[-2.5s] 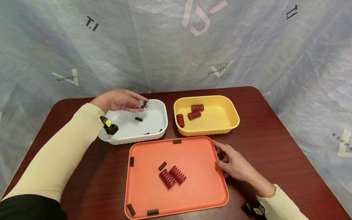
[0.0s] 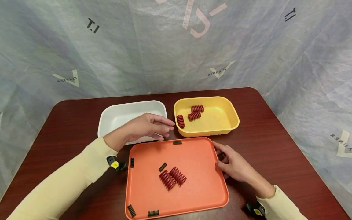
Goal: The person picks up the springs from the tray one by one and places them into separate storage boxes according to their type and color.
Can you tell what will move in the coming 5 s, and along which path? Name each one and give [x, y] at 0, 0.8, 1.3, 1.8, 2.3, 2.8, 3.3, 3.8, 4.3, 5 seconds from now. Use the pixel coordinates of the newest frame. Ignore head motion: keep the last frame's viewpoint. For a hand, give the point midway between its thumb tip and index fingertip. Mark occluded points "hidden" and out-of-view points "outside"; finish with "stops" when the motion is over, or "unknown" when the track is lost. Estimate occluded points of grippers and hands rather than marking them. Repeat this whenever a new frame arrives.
small dark green spring: [177, 142] [177, 143] [174, 146] [170, 150] [169, 151] [170, 151] [171, 151] [164, 138] [146, 118] [137, 112]
left hand: [172, 128] [179, 146] [179, 149] [176, 152] [175, 154] [176, 151] [176, 147] [168, 133] [149, 115] [140, 109]

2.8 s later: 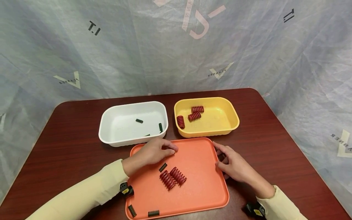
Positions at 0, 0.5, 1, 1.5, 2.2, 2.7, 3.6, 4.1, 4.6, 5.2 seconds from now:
small dark green spring: [170, 151] [171, 151] [164, 137] [146, 118] [137, 113] [136, 116] [136, 118] [156, 130] stops
left hand: [176, 151] [176, 147] [168, 134] [149, 116] [141, 110] [140, 114] [140, 118] [140, 119] [144, 113] [146, 134]

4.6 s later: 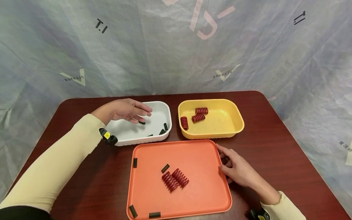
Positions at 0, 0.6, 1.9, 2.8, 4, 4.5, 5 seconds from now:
small dark green spring: [135, 163] [135, 163] [135, 161] [136, 155] [142, 147] [139, 127] [141, 113]
left hand: [148, 113] [149, 134] [139, 162] [139, 155] [143, 144] [140, 128] [141, 113]

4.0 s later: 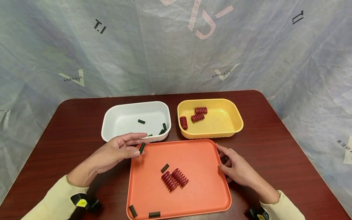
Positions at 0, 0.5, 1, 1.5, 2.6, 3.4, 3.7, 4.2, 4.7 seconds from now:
small dark green spring: [142, 148] [139, 129] [140, 114] [140, 109] [145, 117] [147, 123] stops
left hand: [143, 144] [140, 129] [141, 114] [140, 108] [146, 116] [146, 118] [146, 117] [150, 115] [159, 139]

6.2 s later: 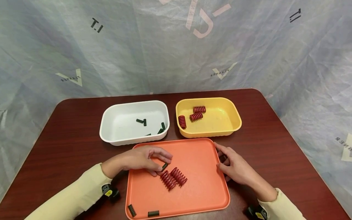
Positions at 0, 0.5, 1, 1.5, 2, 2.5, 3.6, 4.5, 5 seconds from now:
small dark green spring: [164, 166] [161, 161] [163, 160] [163, 156] [157, 137] [147, 116] [140, 110] [146, 119] [152, 116]
left hand: [167, 164] [165, 164] [166, 161] [165, 153] [158, 137] [147, 116] [142, 110] [148, 116] [146, 113]

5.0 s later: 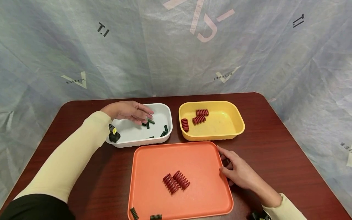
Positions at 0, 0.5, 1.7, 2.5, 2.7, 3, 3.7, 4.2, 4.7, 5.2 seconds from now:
left hand: [149, 115] [147, 110] [137, 141] [133, 166] [134, 165] stops
right hand: [218, 157] [218, 157] [218, 158] [219, 158] [218, 158] [218, 158] [218, 158] [216, 154] [201, 164] [189, 171]

